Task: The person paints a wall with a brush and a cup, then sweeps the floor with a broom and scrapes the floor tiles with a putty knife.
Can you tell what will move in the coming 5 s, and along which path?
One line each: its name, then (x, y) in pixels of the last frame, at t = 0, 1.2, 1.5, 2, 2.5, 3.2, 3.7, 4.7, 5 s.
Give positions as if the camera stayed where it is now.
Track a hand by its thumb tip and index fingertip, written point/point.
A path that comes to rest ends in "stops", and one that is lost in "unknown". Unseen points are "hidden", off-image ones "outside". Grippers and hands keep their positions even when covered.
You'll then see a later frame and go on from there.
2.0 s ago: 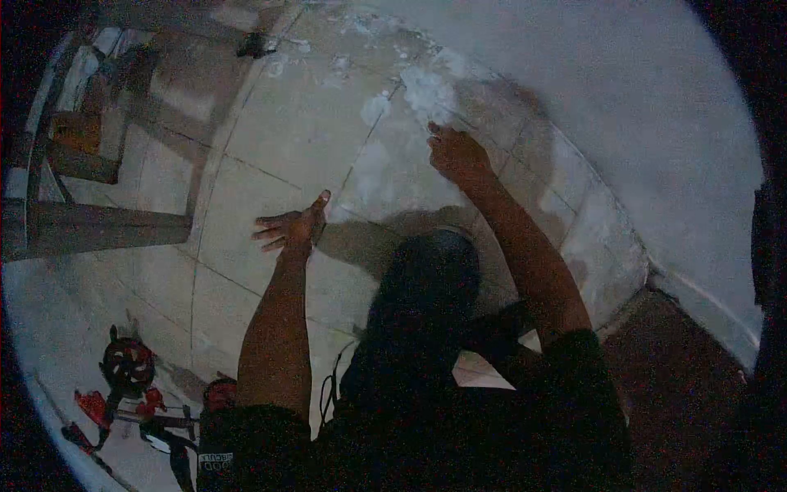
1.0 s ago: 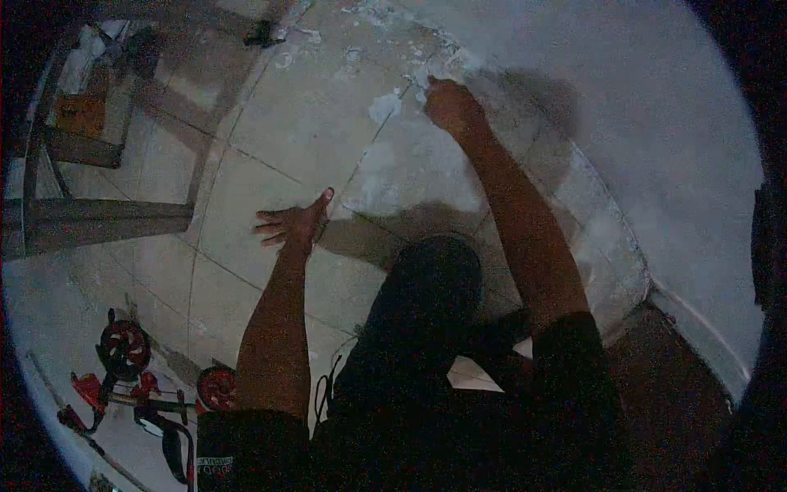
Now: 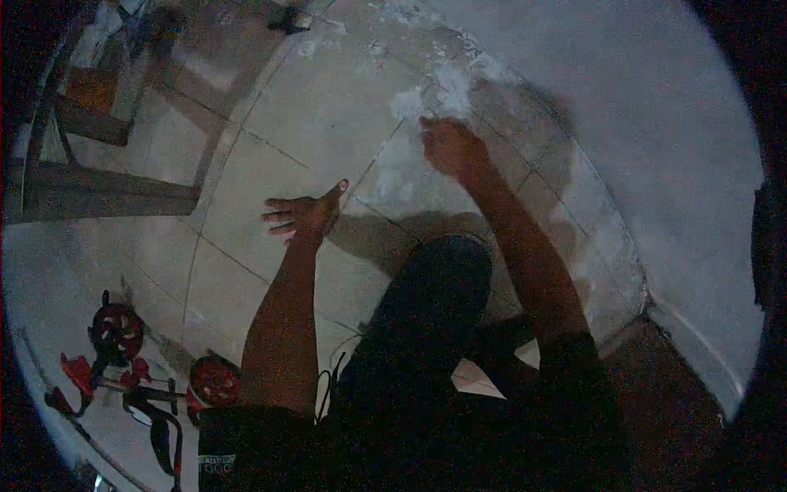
small putty knife: (423, 118) (416, 105) (414, 109) (413, 108) (424, 103) (438, 117) (438, 115) (476, 86) (477, 78)
right hand: (427, 129)/(429, 117) (415, 125)/(416, 107) (412, 128)/(410, 108) (410, 125)/(413, 104) (420, 127)/(423, 108) (432, 138)/(437, 117) (435, 132)/(436, 114) (470, 107)/(471, 92) (468, 105)/(471, 92)

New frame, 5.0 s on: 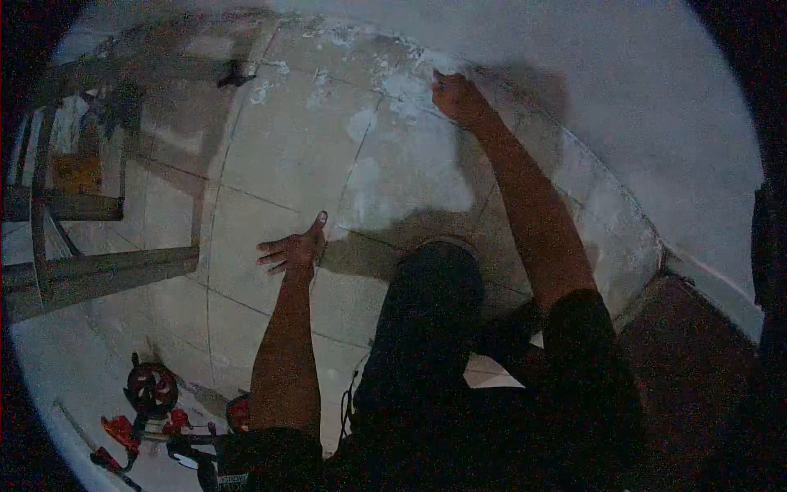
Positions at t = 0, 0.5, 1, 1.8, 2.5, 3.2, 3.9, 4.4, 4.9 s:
small putty knife: (434, 71) (445, 77) (440, 70) (449, 80) (447, 81) (442, 72) (433, 141) (423, 125) (392, 114)
right hand: (431, 101)/(432, 87) (452, 98)/(438, 87) (439, 89)/(442, 80) (452, 96)/(454, 79) (454, 100)/(453, 86) (441, 98)/(443, 93) (435, 153)/(435, 137) (426, 143)/(425, 130) (398, 134)/(395, 120)

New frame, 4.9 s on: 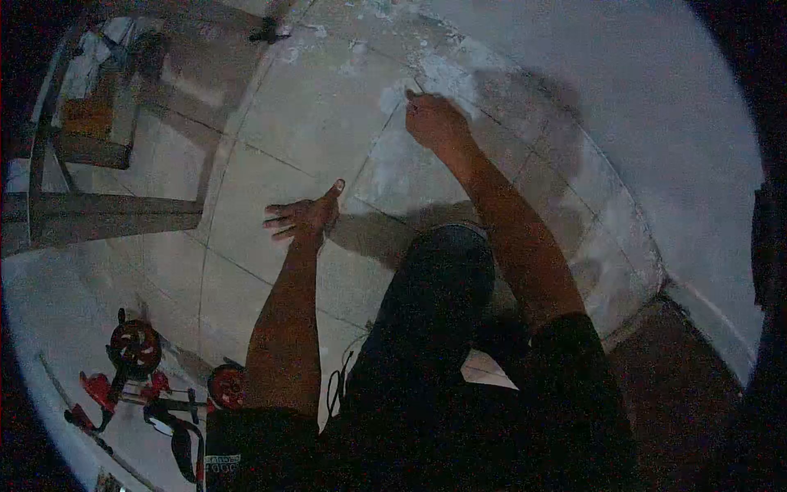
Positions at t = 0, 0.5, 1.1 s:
small putty knife: (408, 90) (396, 77) (387, 63)
right hand: (413, 111)/(411, 97) (399, 103)/(400, 90) (392, 78)/(396, 67)

